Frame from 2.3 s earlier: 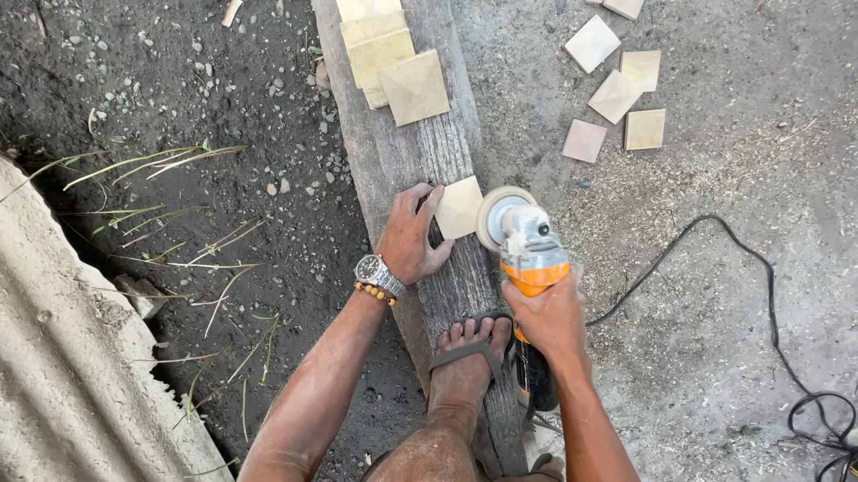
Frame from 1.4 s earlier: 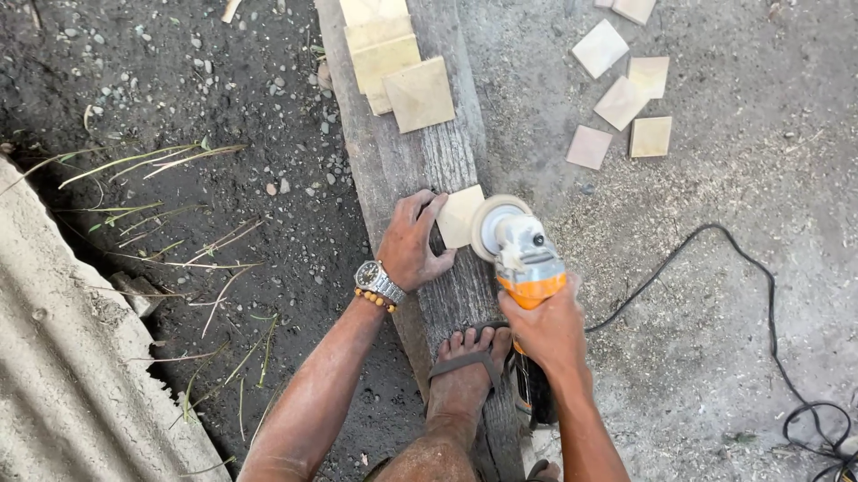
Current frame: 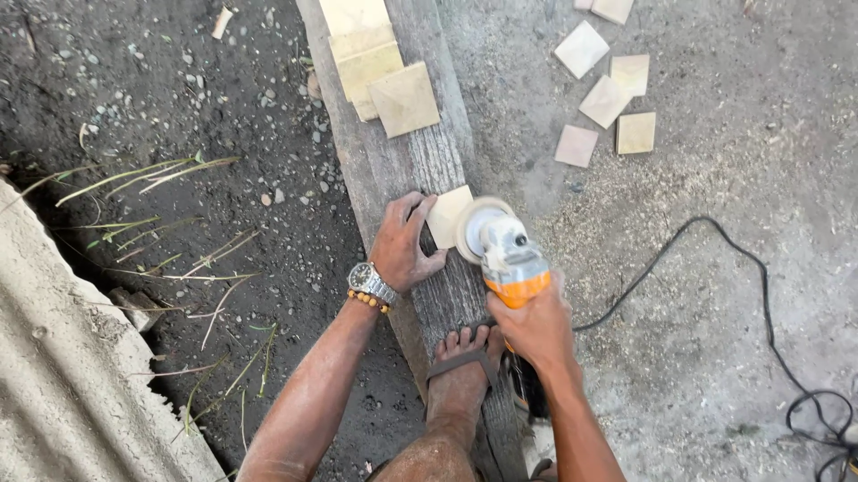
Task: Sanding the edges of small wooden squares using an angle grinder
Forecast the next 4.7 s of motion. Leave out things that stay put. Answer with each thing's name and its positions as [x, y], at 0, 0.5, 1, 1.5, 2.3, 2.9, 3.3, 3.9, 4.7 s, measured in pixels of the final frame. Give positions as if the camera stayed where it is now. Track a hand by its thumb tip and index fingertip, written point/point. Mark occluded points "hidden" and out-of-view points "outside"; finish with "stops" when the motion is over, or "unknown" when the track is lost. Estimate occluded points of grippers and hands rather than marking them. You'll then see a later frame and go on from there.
orange angle grinder: [517, 278] [509, 270] [554, 296] [549, 275] [557, 294] [551, 289] [534, 291] [520, 283] [512, 276]
pale wooden square: [449, 217] [446, 214] [455, 219] [456, 222] [464, 223] [432, 221] [446, 219] [448, 222] [446, 226]
left hand: [437, 249]/[434, 197] [434, 247]/[432, 194] [458, 256]/[444, 189] [449, 252]/[453, 195] [461, 234]/[472, 202] [464, 249]/[407, 211] [439, 253]/[425, 200] [431, 254]/[430, 203] [429, 257]/[432, 205]
right hand: [485, 297]/[529, 286] [477, 288]/[520, 275] [533, 300]/[538, 290] [541, 262]/[529, 254] [527, 313]/[540, 263] [522, 301]/[536, 285] [502, 305]/[541, 297] [489, 300]/[523, 294] [482, 297]/[516, 286]

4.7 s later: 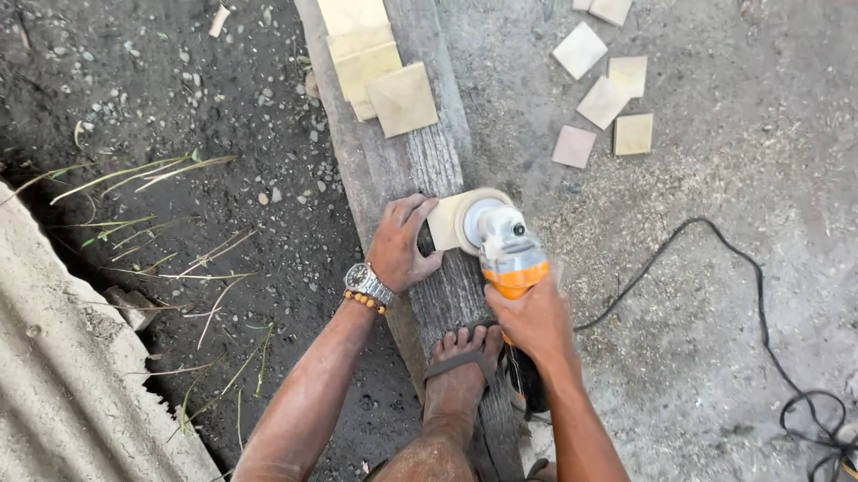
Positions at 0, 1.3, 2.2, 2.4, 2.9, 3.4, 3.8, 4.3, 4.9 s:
orange angle grinder: [516, 270] [557, 294] [561, 325] [571, 304] [572, 285] [538, 289] [518, 275] stops
pale wooden square: [450, 221] [457, 220] [457, 223] [470, 221] [444, 215] [448, 215] [446, 217] stops
left hand: [433, 252]/[436, 201] [458, 257]/[447, 192] [457, 252]/[451, 194] [460, 228]/[467, 197] [469, 239]/[416, 201] [436, 250]/[432, 193] stops
right hand: [487, 290]/[520, 280] [542, 296]/[542, 283] [552, 325]/[542, 315] [543, 315]/[552, 276] [546, 298]/[565, 277] [506, 302]/[539, 293] [485, 291]/[528, 279] stops

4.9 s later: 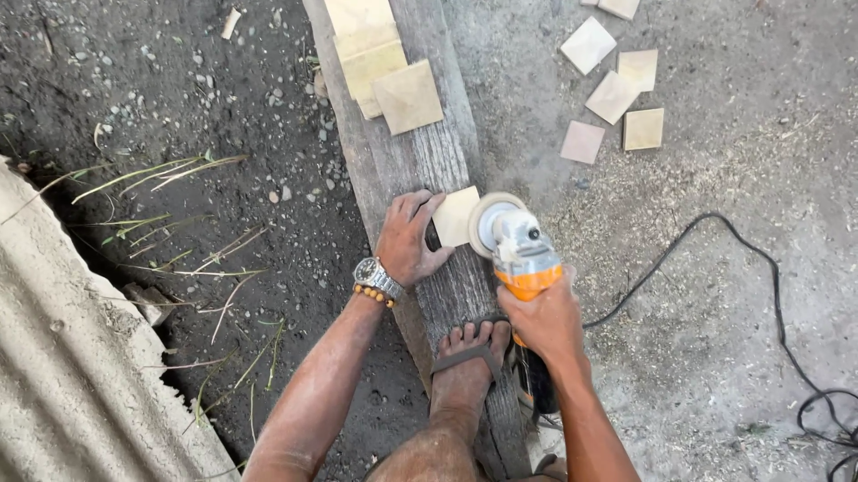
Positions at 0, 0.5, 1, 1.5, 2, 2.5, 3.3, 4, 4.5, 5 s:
orange angle grinder: [528, 273] [521, 263] [532, 288] [560, 302] [540, 287] [557, 273] [575, 324] [629, 291] [698, 358] [647, 302]
pale wooden square: [457, 217] [453, 220] [456, 214] [460, 212] [457, 209] [463, 217] [463, 215] [496, 221] [577, 171] [577, 171]
tan and pink wooden square: [408, 96] [408, 96] [408, 96] [408, 96] [408, 96] [408, 96] [408, 96] [408, 96] [408, 96] [465, 134]
left hand: [448, 250]/[443, 195] [446, 251]/[442, 196] [447, 247]/[442, 193] [449, 246]/[444, 191] [447, 244]/[442, 190] [466, 246]/[459, 189] [476, 247]/[463, 188] [483, 244]/[507, 205] [602, 193]/[586, 113] [469, 154]/[475, 86]
right hand: [496, 290]/[540, 277] [489, 281]/[532, 272] [501, 301]/[547, 292] [529, 309]/[570, 301] [512, 302]/[547, 288] [547, 264]/[533, 259] [567, 317]/[554, 302] [596, 300]/[613, 276] [676, 354]/[686, 344] [610, 302]/[630, 293]

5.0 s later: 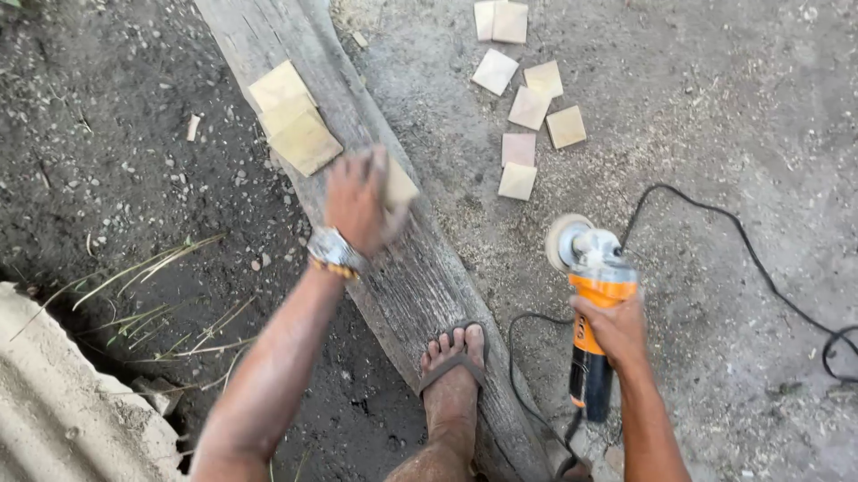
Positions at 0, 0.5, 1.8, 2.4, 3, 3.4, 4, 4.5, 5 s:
orange angle grinder: [601, 295] [515, 295] [487, 308] [483, 299] [477, 308] [495, 314] [530, 318] [518, 284] [539, 337]
tan and pink wooden square: [393, 185] [415, 256] [410, 264] [409, 267] [408, 267] [410, 266] stops
left hand: [404, 200]/[388, 145] [416, 288]/[393, 239] [408, 295]/[391, 250] [406, 298]/[390, 253] [406, 297]/[390, 252] [406, 296]/[389, 252] [422, 294]/[392, 239] [425, 288]/[412, 239] [420, 290]/[406, 241]
right hand: [566, 302]/[585, 289] [485, 313]/[528, 297] [456, 322]/[501, 307] [455, 321]/[498, 303] [454, 330]/[498, 311] [466, 330]/[504, 313] [507, 329]/[527, 312] [506, 278]/[498, 274] [528, 330]/[520, 325]

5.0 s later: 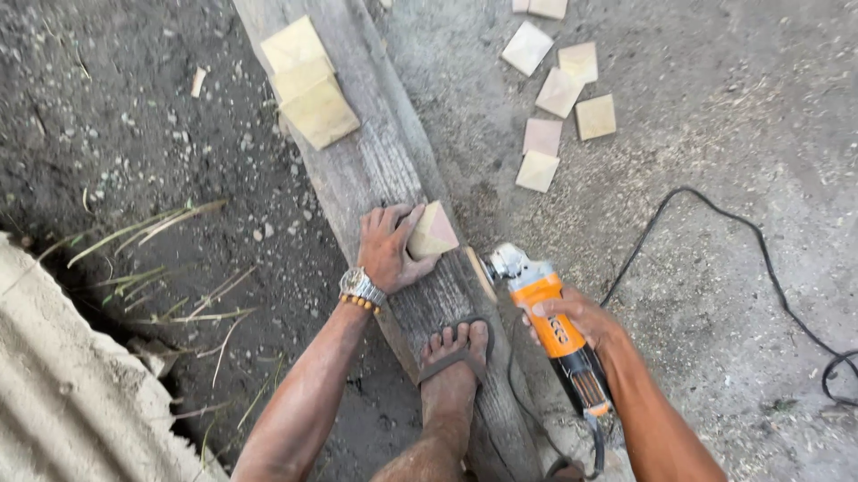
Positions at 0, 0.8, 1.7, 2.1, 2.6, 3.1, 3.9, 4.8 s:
orange angle grinder: [548, 317] [572, 289] [508, 289] [496, 281] [502, 284] [493, 273] [500, 286] [511, 279]
left hand: [432, 260]/[423, 208] [437, 246]/[405, 220] stops
right hand: [539, 310]/[529, 303] [541, 304]/[561, 274] [482, 311]/[520, 293] [463, 304]/[508, 289] [472, 299]/[513, 287] [467, 294]/[502, 284] [470, 302]/[515, 289] [483, 296]/[526, 282]

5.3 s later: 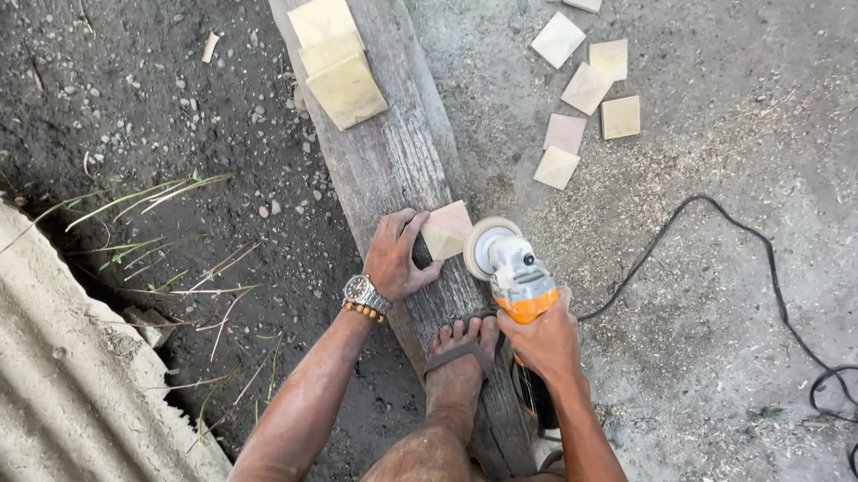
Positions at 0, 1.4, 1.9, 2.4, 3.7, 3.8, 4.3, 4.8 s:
orange angle grinder: [526, 296] [535, 300] [508, 271] [558, 296] [567, 305] [565, 302] [577, 301] [577, 296]
tan and pink wooden square: [446, 230] [448, 231] [440, 236] [452, 231] [468, 256] [467, 253] [445, 240] [451, 247]
left hand: [435, 263]/[427, 213] [437, 261]/[426, 213] [433, 266]/[425, 217] [451, 257]/[443, 206] [466, 258]/[475, 228] [454, 256]/[476, 229] [424, 243]/[446, 217] [430, 252]/[450, 229]
right hand: [495, 311]/[538, 300] [508, 319]/[551, 305] [482, 292]/[522, 275] [546, 287]/[543, 283] [539, 325]/[547, 277] [538, 326]/[553, 280] [556, 319]/[570, 291] [546, 317]/[563, 276]

